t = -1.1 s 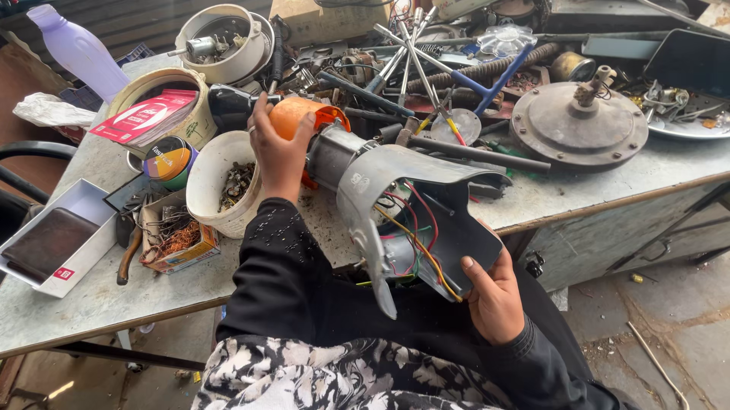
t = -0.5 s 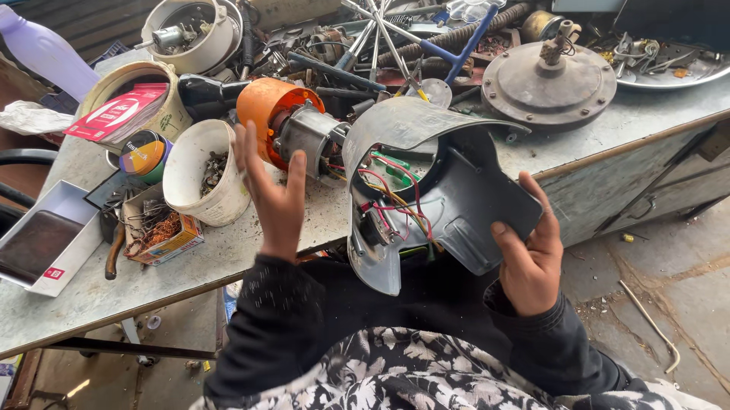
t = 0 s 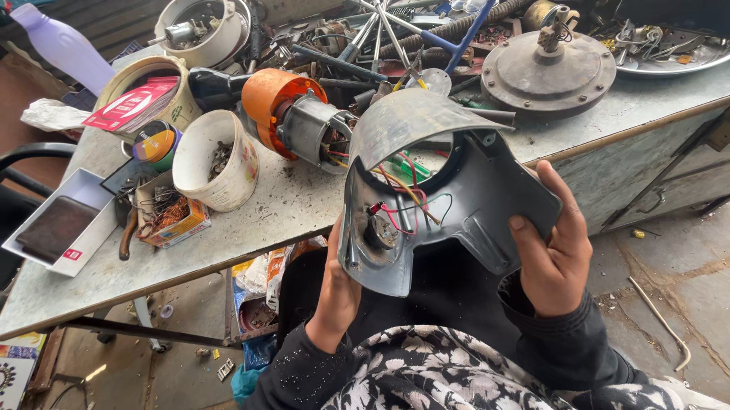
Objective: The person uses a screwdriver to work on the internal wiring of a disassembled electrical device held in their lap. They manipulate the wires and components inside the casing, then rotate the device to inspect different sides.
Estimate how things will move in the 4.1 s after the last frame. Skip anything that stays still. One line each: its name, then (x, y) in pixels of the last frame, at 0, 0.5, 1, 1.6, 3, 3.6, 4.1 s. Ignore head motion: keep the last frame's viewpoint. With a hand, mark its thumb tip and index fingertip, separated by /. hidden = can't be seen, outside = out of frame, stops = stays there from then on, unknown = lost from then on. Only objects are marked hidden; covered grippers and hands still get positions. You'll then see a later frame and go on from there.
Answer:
grey plastic appliance casing: (439, 194) (391, 215) (270, 232) (186, 232) (290, 186) (297, 181) (288, 187)
left hand: (333, 265)/(350, 208) (324, 261)/(327, 219) (243, 257)/(190, 199) (116, 257)/(106, 221) (245, 203)/(216, 183) (293, 206)/(219, 188) (275, 226)/(204, 184)
right hand: (517, 220)/(546, 170) (490, 254)/(497, 226) (358, 257)/(342, 219) (328, 217)/(336, 164) (385, 183)/(387, 150) (389, 171)/(394, 155) (411, 150)/(413, 137)

